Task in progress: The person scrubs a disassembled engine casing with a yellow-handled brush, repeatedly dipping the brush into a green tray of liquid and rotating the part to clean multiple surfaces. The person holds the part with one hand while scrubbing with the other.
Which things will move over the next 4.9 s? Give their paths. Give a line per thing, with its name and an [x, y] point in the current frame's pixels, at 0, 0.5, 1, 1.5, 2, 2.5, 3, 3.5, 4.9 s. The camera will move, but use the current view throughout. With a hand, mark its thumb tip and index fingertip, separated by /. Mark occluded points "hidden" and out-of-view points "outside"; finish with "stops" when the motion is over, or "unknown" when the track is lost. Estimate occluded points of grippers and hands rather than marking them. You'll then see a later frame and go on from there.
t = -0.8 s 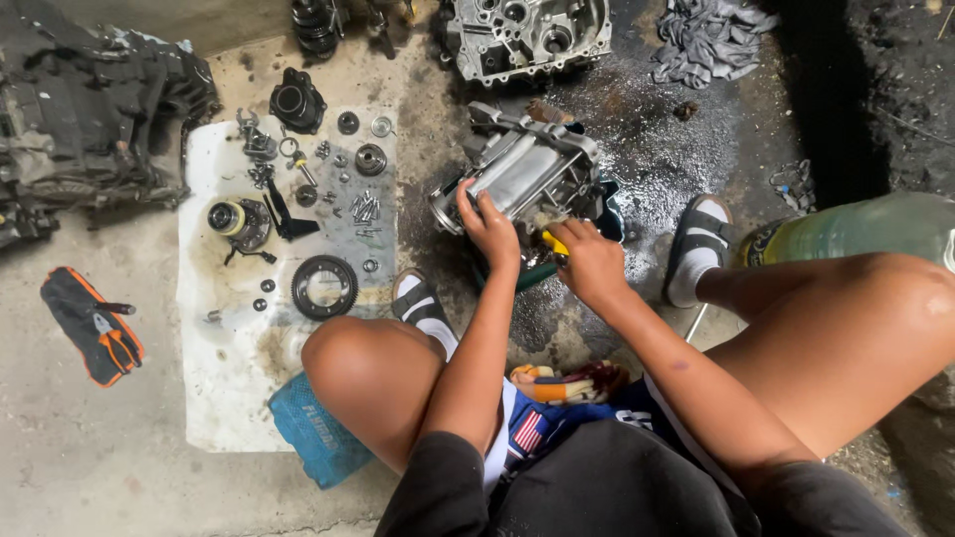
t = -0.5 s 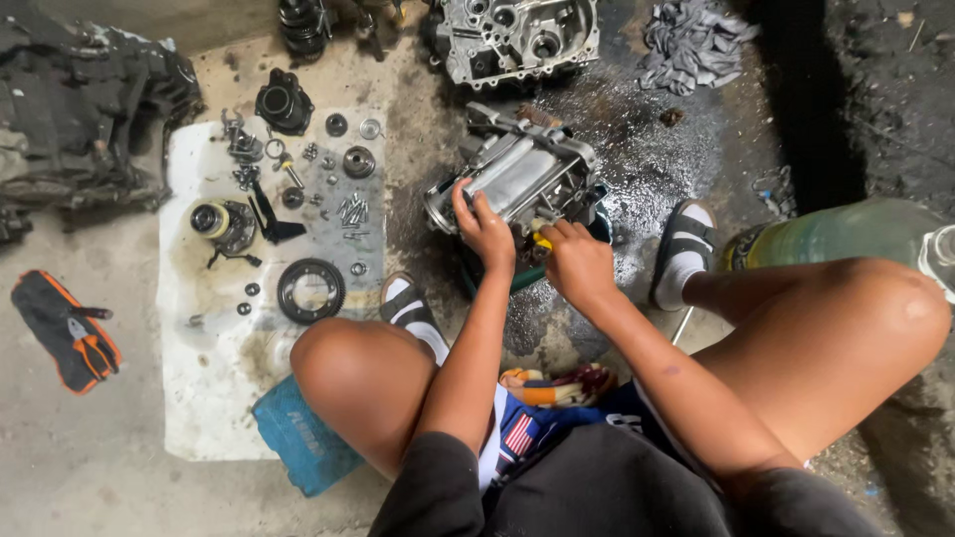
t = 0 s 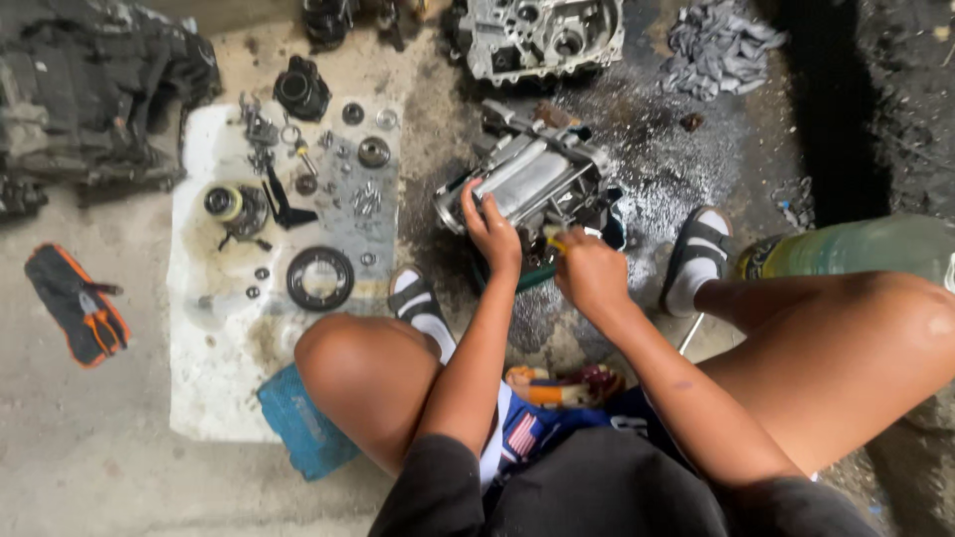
silver engine casing: [525, 182] [521, 176] [508, 186] [518, 178] [520, 183] [512, 189] [501, 187] [498, 193] [479, 224]
yellow-handled brush: [557, 243] [549, 244] [545, 254] [545, 261] [536, 251] [536, 251] [547, 265] [609, 253] [578, 215]
left hand: [485, 193]/[478, 176] [476, 189]/[469, 174] [460, 198]/[456, 183] [477, 197]/[470, 182] [477, 202]/[470, 183] [466, 204]/[460, 188] [449, 199]/[448, 187] [445, 191]/[442, 180] [430, 221]/[427, 211]
right hand: [562, 270]/[554, 240] [558, 269]/[546, 232] [555, 272]/[536, 236] [559, 273]/[539, 237] [556, 263]/[541, 237] [554, 269]/[539, 240] [546, 287]/[538, 249] [600, 261]/[618, 255] [555, 211]/[541, 220]

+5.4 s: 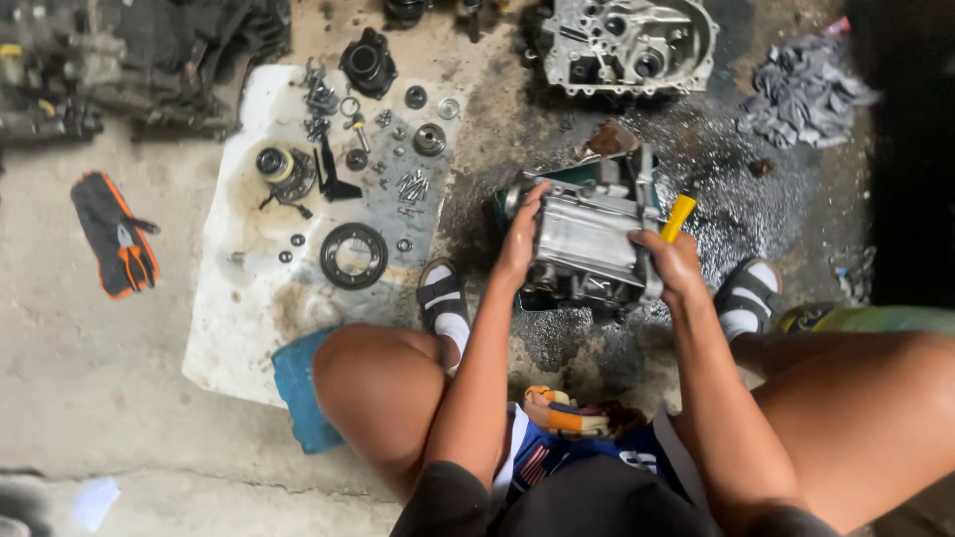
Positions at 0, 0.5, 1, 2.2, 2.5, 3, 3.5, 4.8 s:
silver engine casing: [588, 239] [633, 229] [624, 229] [632, 238] [626, 262] [619, 254] [602, 231] [581, 241]
yellow-handled brush: [676, 224] [709, 175] [678, 171] [707, 193] [704, 218] [695, 206] [657, 170] [667, 241]
left hand: [534, 205]/[551, 182] [576, 218]/[567, 196] [579, 195]/[581, 186] [558, 266]/[531, 241] [560, 256]/[540, 236] [553, 263]/[539, 246] [498, 197]/[500, 186] [553, 187]/[537, 201]
right hand: [633, 235]/[638, 241] [668, 200]/[681, 206] [655, 207]/[673, 213] [671, 216]/[691, 231] [668, 234]/[680, 241] [666, 230]/[681, 238] [631, 200]/[652, 205] [662, 214]/[634, 251]

